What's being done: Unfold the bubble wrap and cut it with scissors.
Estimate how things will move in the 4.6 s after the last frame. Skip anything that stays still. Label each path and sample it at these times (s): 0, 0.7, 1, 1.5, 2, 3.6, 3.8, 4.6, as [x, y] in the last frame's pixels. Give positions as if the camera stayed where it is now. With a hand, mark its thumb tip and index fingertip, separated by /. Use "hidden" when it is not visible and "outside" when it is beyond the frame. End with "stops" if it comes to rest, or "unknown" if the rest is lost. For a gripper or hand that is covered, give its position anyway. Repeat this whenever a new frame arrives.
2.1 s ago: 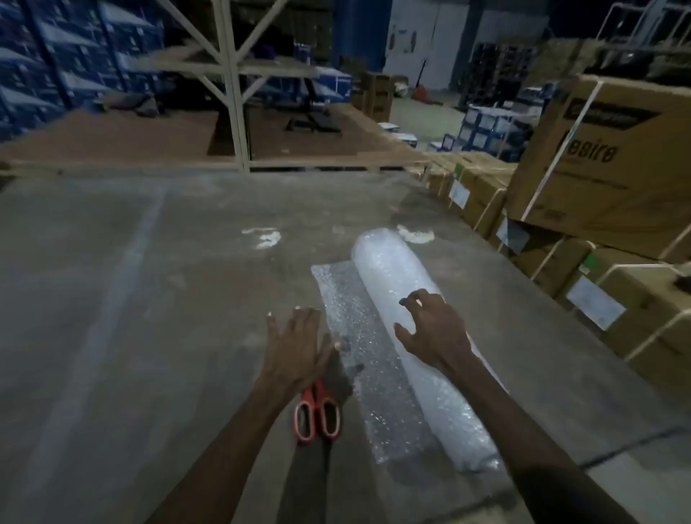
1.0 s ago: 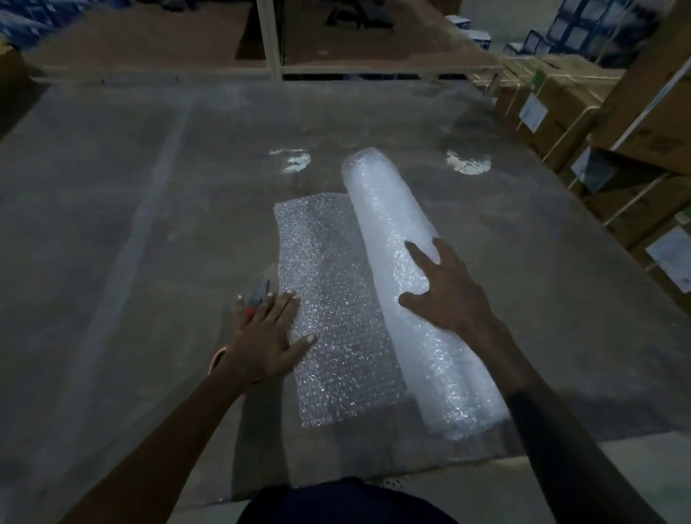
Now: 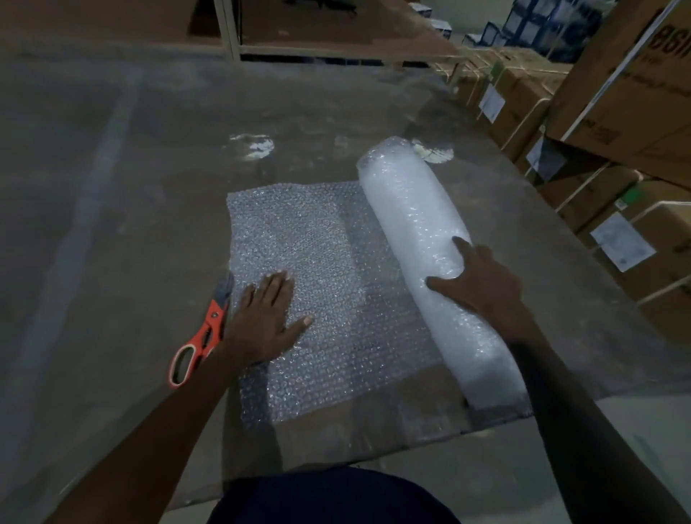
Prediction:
bubble wrap roll: [441, 270] [452, 278] [470, 275] [457, 279] [447, 280] stops
red-handled scissors: [208, 327] [208, 327] [208, 327] [208, 327] [208, 327] hidden outside [356, 484]
left hand: [308, 317]/[289, 277] [326, 319]/[297, 278] [326, 319]/[296, 278] [270, 321]/[245, 281] [156, 330]/[159, 306] [274, 386]/[266, 345] [274, 375]/[263, 339] [280, 367]/[269, 330]
right hand: [425, 279]/[457, 236] [429, 295]/[454, 234] [446, 284]/[475, 232] [425, 297]/[439, 240] [272, 326]/[286, 304] unknown

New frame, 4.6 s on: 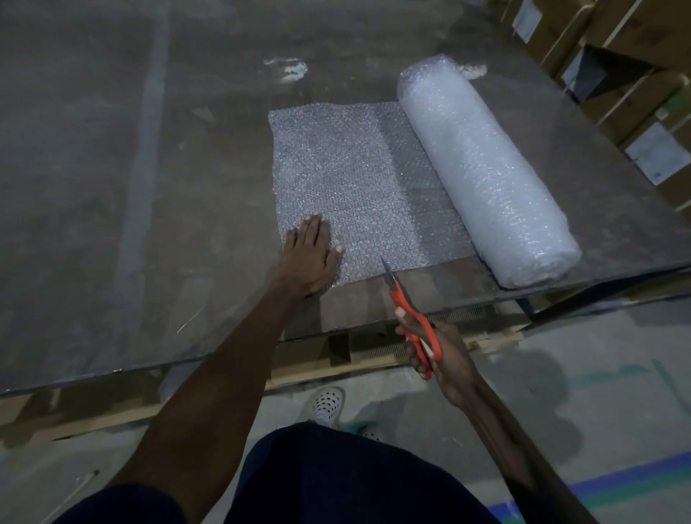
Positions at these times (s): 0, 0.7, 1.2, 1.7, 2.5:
red-handled scissors: [410, 317] [407, 312] [405, 304] [402, 297] [399, 289]
right hand: [398, 315]/[395, 335] [391, 309]/[391, 327] [389, 297]/[392, 319] [387, 288]/[390, 312] [383, 284]/[386, 306]

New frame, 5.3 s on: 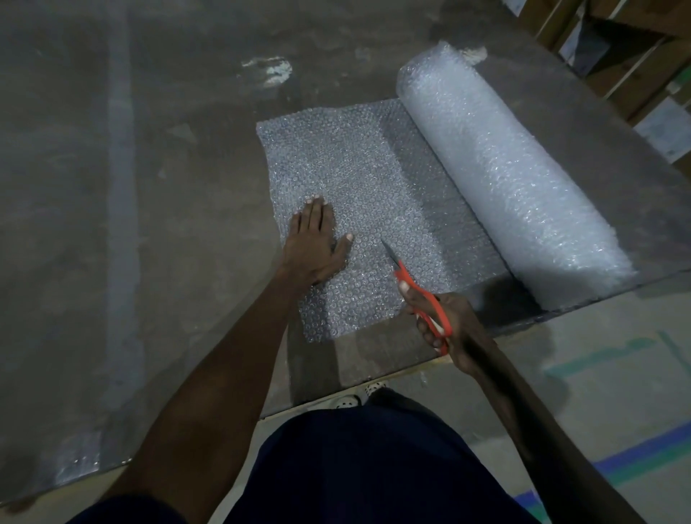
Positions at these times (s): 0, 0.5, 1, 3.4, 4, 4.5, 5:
red-handled scissors: hidden hidden [407, 273] [389, 230] [384, 223] [380, 217] [377, 212]
left hand: [348, 236]/[325, 206] [348, 235]/[325, 205] [348, 235]/[326, 206] [331, 205]/[308, 180] stops

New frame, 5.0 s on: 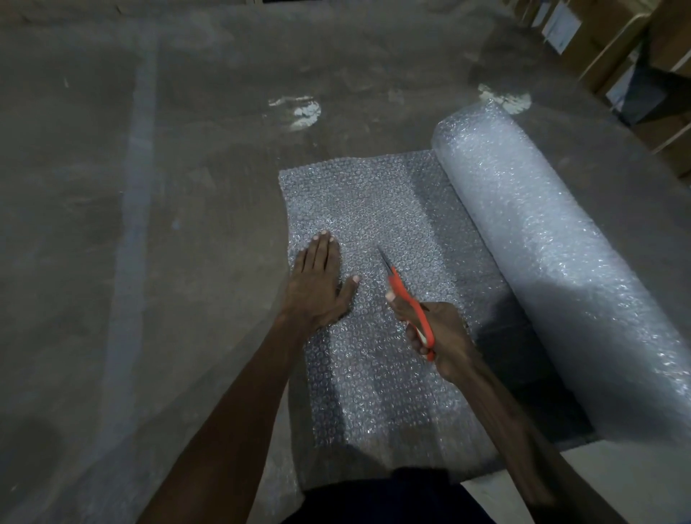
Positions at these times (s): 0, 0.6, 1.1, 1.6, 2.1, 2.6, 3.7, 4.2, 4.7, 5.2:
red-handled scissors: [407, 297] [403, 287] [401, 278] [398, 272] [395, 265] [393, 258] [388, 249] [383, 241] [382, 238] [378, 225]
left hand: [354, 274]/[331, 239] [356, 275]/[331, 241] [346, 241]/[325, 213] [346, 241]/[324, 211] [345, 240]/[323, 210] [346, 240]/[323, 210] [346, 238]/[324, 210] [346, 239]/[323, 210] [337, 216]/[319, 196] [329, 199]/[313, 178]
right hand: [389, 301]/[398, 319] [387, 285]/[396, 313] [385, 278]/[393, 306] [381, 270]/[388, 293] [378, 264]/[386, 290] [376, 257]/[385, 285] [371, 246]/[382, 275] [367, 239]/[375, 265] [366, 237]/[375, 263] [363, 226]/[372, 248]

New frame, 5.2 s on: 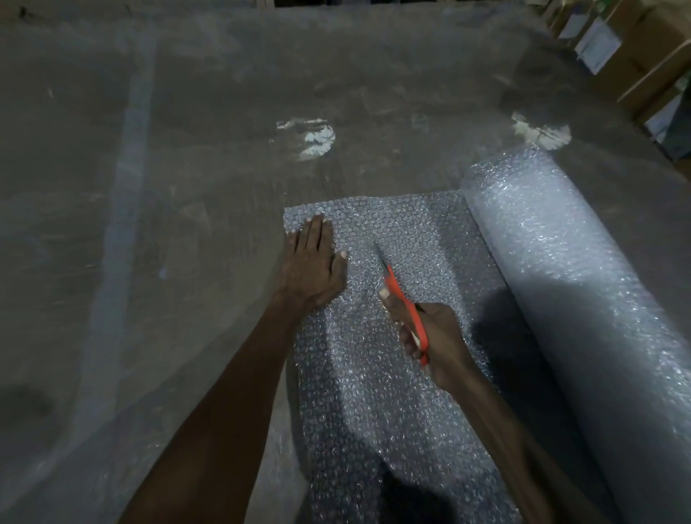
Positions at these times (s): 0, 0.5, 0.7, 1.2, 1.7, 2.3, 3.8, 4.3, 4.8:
red-handled scissors: [401, 296] [396, 284] [397, 283] [394, 275] [391, 266] [388, 258] [381, 240] [378, 233] [378, 246]
right hand: [384, 298]/[392, 321] [380, 287]/[385, 313] [379, 288]/[388, 312] [377, 274]/[382, 301] [373, 267]/[381, 291] [369, 258]/[380, 285] [365, 235]/[371, 260] [359, 226]/[365, 252] [358, 254]/[370, 267]

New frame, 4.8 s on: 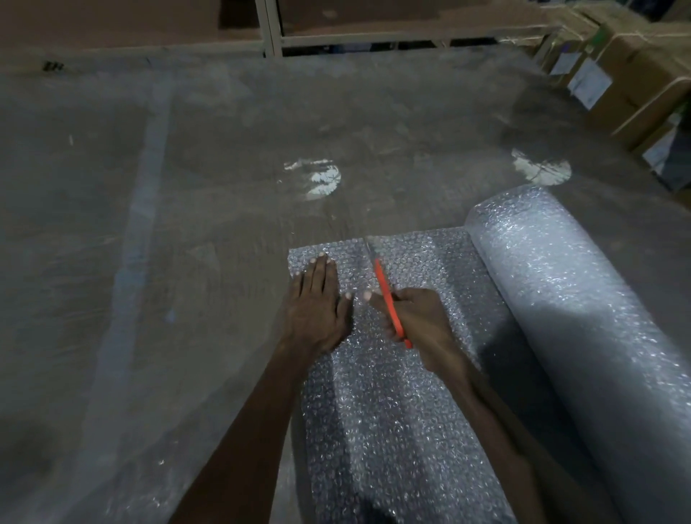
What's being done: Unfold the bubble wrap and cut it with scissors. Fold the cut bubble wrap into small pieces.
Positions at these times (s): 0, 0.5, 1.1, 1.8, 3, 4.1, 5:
red-handled scissors: [385, 288] [420, 339] [431, 353] [433, 359] stops
bubble wrap strip: [351, 384] [361, 426] [366, 443] [228, 512] outside [208, 379] [199, 359]
left hand: [345, 292]/[327, 261] [342, 383]/[326, 335] [361, 492]/[330, 439] outside/[202, 491] outside [153, 325]/[151, 324] [174, 391]/[182, 357]
right hand: [366, 297]/[378, 310] [427, 370]/[438, 379] [428, 433]/[426, 408] outside/[276, 487] outside [233, 317]/[249, 305] [203, 390]/[217, 347]

